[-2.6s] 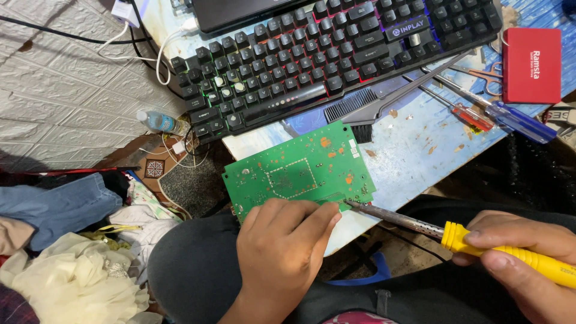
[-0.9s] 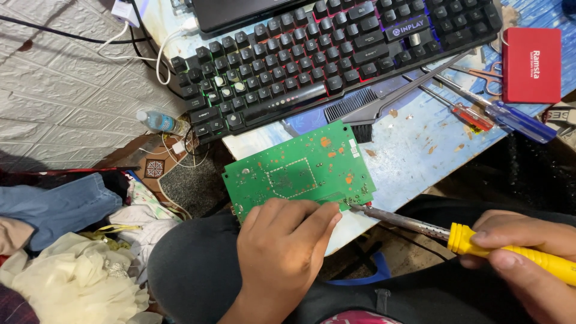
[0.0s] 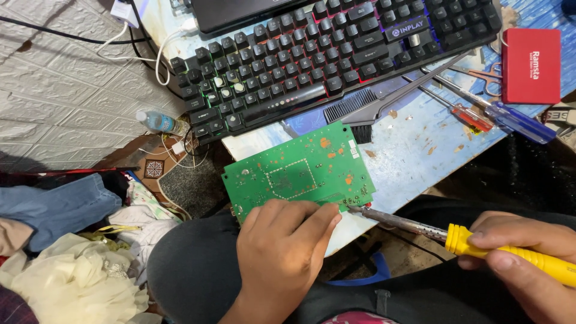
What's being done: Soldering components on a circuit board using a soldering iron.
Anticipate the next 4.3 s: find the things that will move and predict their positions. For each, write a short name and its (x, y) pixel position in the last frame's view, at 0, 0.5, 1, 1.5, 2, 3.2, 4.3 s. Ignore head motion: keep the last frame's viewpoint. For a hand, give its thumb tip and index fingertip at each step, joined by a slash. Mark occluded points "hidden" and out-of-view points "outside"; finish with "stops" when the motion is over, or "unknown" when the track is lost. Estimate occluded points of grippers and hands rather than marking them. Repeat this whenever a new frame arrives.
yellow-handled soldering iron: (457, 239) (486, 240) (552, 227) (466, 239) (456, 234) stops
right hand: (497, 257)/(474, 238) (538, 262)/(511, 242) outside/(557, 228) (515, 257)/(488, 236) (498, 252)/(474, 232) stops

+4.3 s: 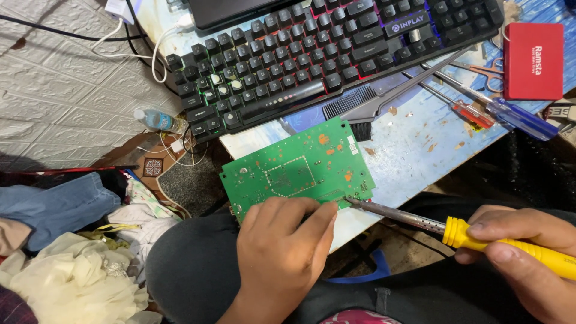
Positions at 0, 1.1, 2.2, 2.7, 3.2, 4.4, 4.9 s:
right hand: (497, 251)/(475, 230) (489, 264)/(464, 244) (491, 262)/(466, 242) (491, 265)/(465, 245) (491, 264)/(466, 246) (489, 268)/(466, 248) (488, 269)/(465, 249)

